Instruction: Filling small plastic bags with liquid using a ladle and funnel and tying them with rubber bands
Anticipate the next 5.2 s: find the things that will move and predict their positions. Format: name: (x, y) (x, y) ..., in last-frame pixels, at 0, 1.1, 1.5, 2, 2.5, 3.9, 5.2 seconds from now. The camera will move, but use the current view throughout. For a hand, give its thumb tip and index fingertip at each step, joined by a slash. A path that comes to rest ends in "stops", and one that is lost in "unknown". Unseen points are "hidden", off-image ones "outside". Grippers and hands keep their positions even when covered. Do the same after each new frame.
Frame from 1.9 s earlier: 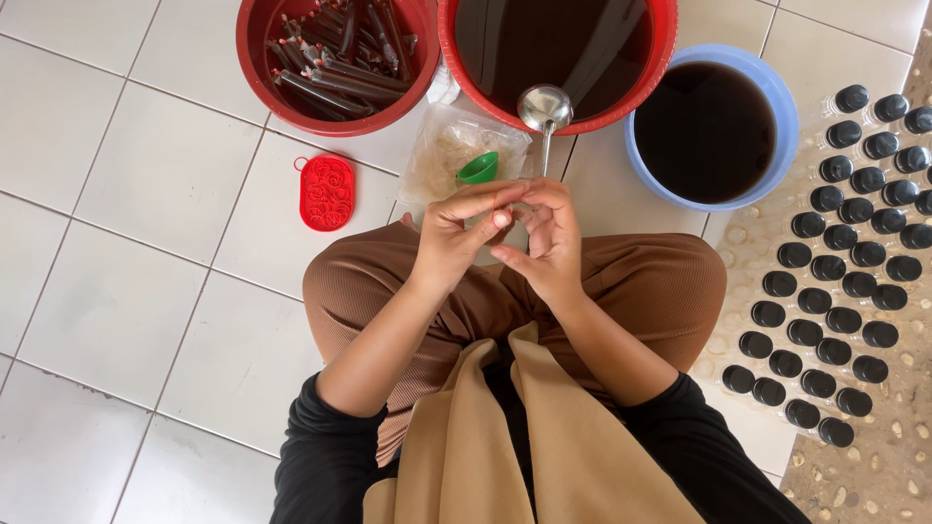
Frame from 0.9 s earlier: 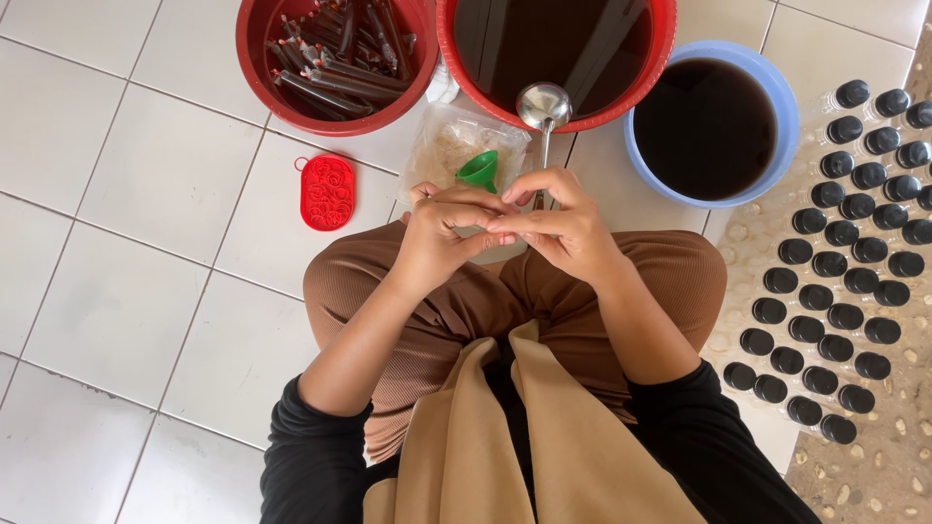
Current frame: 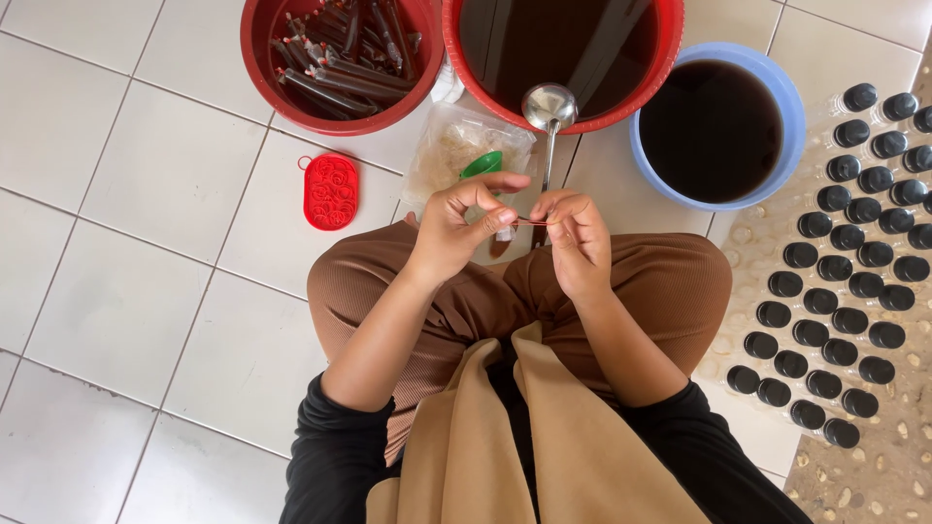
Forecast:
filled plastic tube bag: (501, 242) (507, 254) (495, 264) (461, 191) (382, 97) hidden hidden
green funnel: (482, 164) (482, 164) (482, 164) (482, 164) (482, 164) (517, 164) (527, 144)
red rubber band: (530, 221) (524, 215) (515, 226) (416, 133) (323, 61) hidden hidden
left hand: (518, 214)/(511, 220) (531, 249)/(508, 214) (526, 246)/(491, 215) (433, 148)/(417, 137) (353, 127)/(328, 120) (475, 200)/(473, 201) (489, 175)/(478, 161)
right hand: (552, 225)/(550, 226) (534, 201)/(576, 132) (514, 230)/(555, 135) (453, 239)/(453, 184) (389, 115)/(387, 133) (529, 201)/(523, 181) (548, 167)/(543, 164)

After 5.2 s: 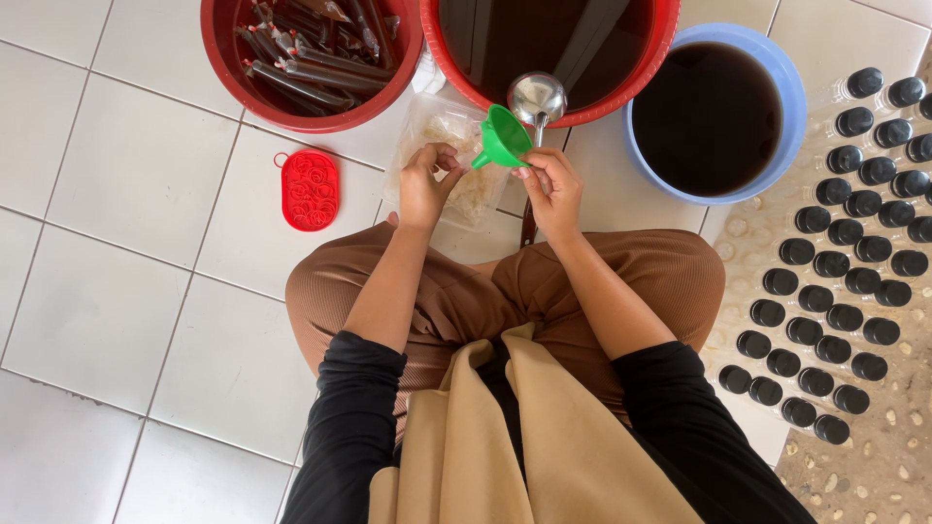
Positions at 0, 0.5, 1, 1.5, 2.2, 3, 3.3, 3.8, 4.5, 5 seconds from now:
green funnel: (502, 140) (502, 141) (493, 148) (435, 126) (412, 120) (441, 137) (444, 128) (438, 111) (444, 116) (450, 122)
steel ladle with brown handle: (537, 137) (537, 137) (537, 137) (537, 137) (543, 132) (585, 106) (548, 100) (512, 42) (616, 32) (591, 99)
clear plastic tube bag: (454, 169) (471, 180) (468, 186) hidden hidden hidden hidden hidden hidden hidden
left hand: (466, 171)/(453, 157) (478, 180)/(470, 164) (481, 171)/(469, 165) (438, 141)/(430, 146) (426, 133)/(419, 129) (449, 152)/(437, 145) (449, 143)/(436, 137) (440, 128)/(427, 121) (442, 127)/(429, 125) (447, 135)/(433, 138)
right hand: (525, 165)/(519, 162) (519, 168)/(514, 166) (499, 181)/(498, 177) (558, 148)/(550, 143) (532, 185)/(521, 160) (575, 100)/(580, 96) (542, 100)/(539, 95) (502, 42)/(505, 29) (607, 28)/(611, 27) (589, 107)/(582, 98)

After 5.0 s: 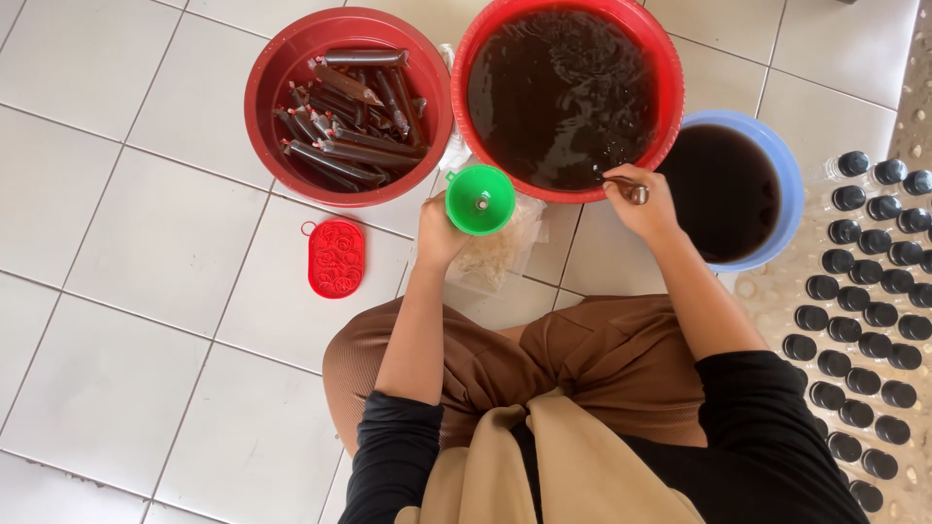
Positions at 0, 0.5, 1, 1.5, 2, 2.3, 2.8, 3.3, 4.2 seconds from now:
green funnel: (479, 199) (475, 199) (465, 193) (465, 192) (469, 196) (474, 198) (474, 201) (506, 206) (545, 206)
steel ladle with brown handle: (613, 182) (557, 155) (579, 106) (635, 132) (612, 177) (598, 167) (620, 135) (607, 135) (592, 144)
clear plastic tube bag: hidden hidden hidden hidden hidden hidden hidden (490, 245) (515, 234)
left hand: (477, 212)/(464, 215) (476, 213)/(460, 215) (470, 207)/(454, 208) (468, 203)/(453, 206) (474, 213)/(457, 213) (478, 218)/(461, 213) (477, 214)/(463, 211) (500, 224)/(487, 223) (526, 225)/(520, 211)
right hand: (610, 187)/(603, 180) (546, 157)/(547, 146) (571, 108)/(578, 96) (629, 133)/(634, 132) (623, 170)/(612, 168) (630, 165)/(617, 161) (646, 158)/(640, 149) (574, 190)/(583, 182) (569, 211)/(569, 196)

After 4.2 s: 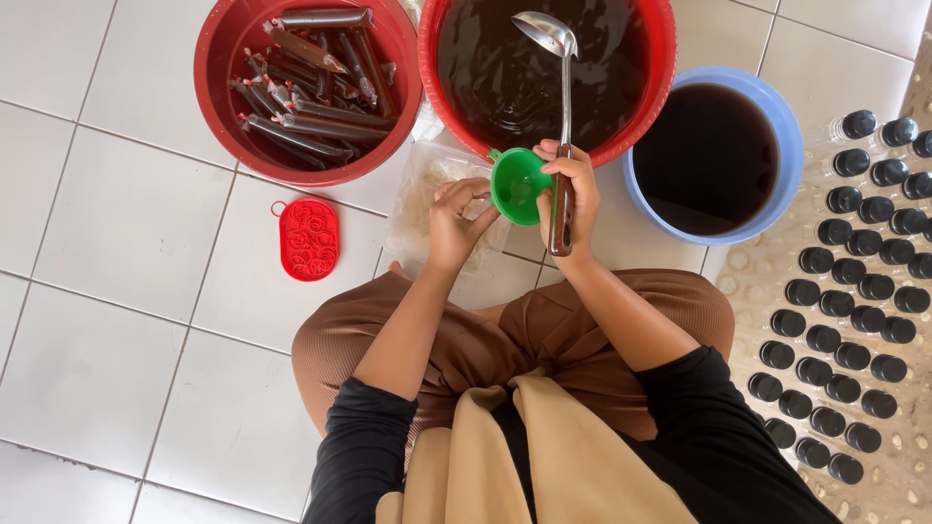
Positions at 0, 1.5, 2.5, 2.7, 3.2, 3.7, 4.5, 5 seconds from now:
green funnel: (521, 186) (441, 165) (446, 161) (449, 158) (448, 163) (417, 152) stops
steel ladle with brown handle: (565, 119) (610, 117) (593, 124) (586, 130) (540, 175) (492, 183) (586, 112) (572, 130)
left hand: (504, 205)/(496, 191) (455, 177)/(443, 174) (458, 178)/(446, 178) (458, 178)/(447, 180) (455, 176)/(446, 179) (428, 169)/(423, 170) stops
right hand: (548, 190)/(546, 175) (623, 129)/(629, 126) (634, 128)/(636, 127) (640, 140)/(640, 134) (583, 205)/(586, 189) (524, 258)/(509, 231) (593, 152)/(595, 141) (582, 153)/(579, 143)

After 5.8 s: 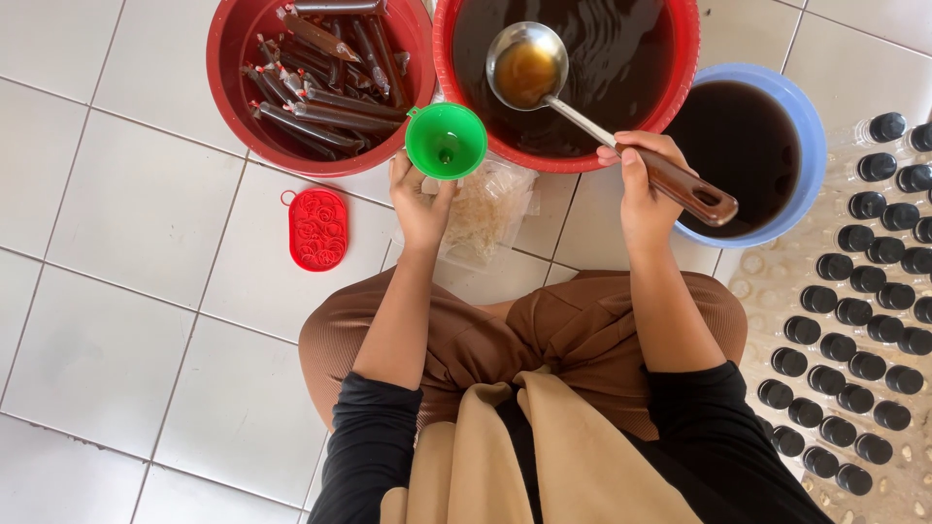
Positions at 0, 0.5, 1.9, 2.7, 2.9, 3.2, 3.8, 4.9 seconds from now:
steel ladle with brown handle: (593, 128) (548, 170) (520, 183) (596, 127) (586, 131) (596, 129) (572, 142) (537, 176)
right hand: (627, 145)/(617, 141) (583, 203)/(573, 187) (544, 251)/(535, 237) (601, 150)/(602, 141) (591, 156)/(591, 145) (610, 149)/(608, 140) (613, 174)/(604, 162) (566, 215)/(560, 198)

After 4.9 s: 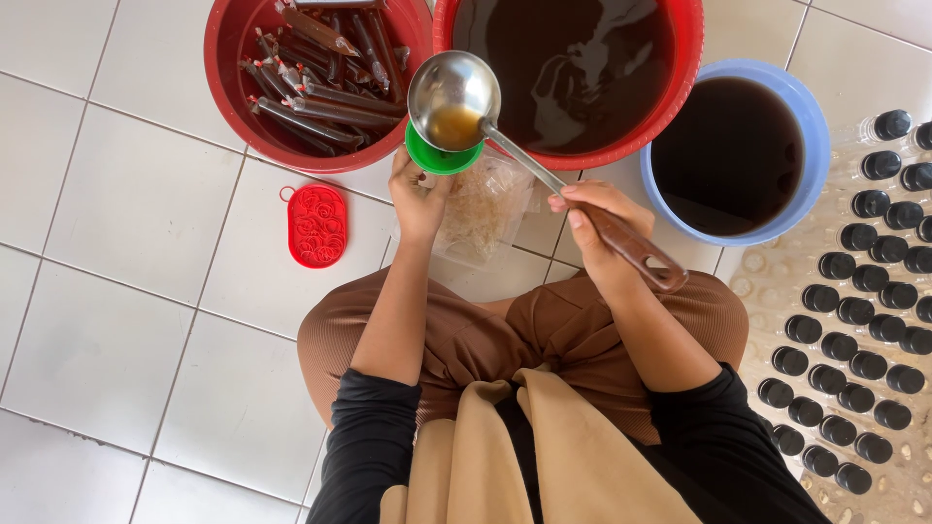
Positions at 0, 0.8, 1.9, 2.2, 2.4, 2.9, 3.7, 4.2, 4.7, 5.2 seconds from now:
green funnel: (443, 151) (409, 127) (451, 144) (475, 150) (492, 137) (501, 191) stops
steel ladle with brown handle: (539, 172) (584, 142) (554, 190) stops
clear plastic tube bag: hidden (443, 176) (450, 198) (465, 205) (465, 213) (419, 205) (400, 178) (404, 179) (408, 176) (414, 193)
red rubber band: hidden hidden hidden hidden hidden hidden hidden (325, 213) (316, 216) (462, 240)
left hand: (455, 159)/(447, 162) (429, 155)/(423, 152) (460, 180)/(452, 182) (464, 186)/(457, 187) (467, 189)/(461, 183) (441, 184)/(440, 181) (430, 163)/(427, 158) (443, 158)/(438, 153) (437, 160)/(431, 153) (431, 167)/(427, 162)
right hand: (569, 212)/(562, 195) (579, 181)/(574, 168) (531, 260)/(533, 232) (498, 211)/(506, 158) (502, 178)/(495, 169) (482, 210)/(481, 196) (340, 216)/(322, 203) (329, 214)/(326, 208) (316, 215)/(315, 209) (454, 239)/(454, 239)

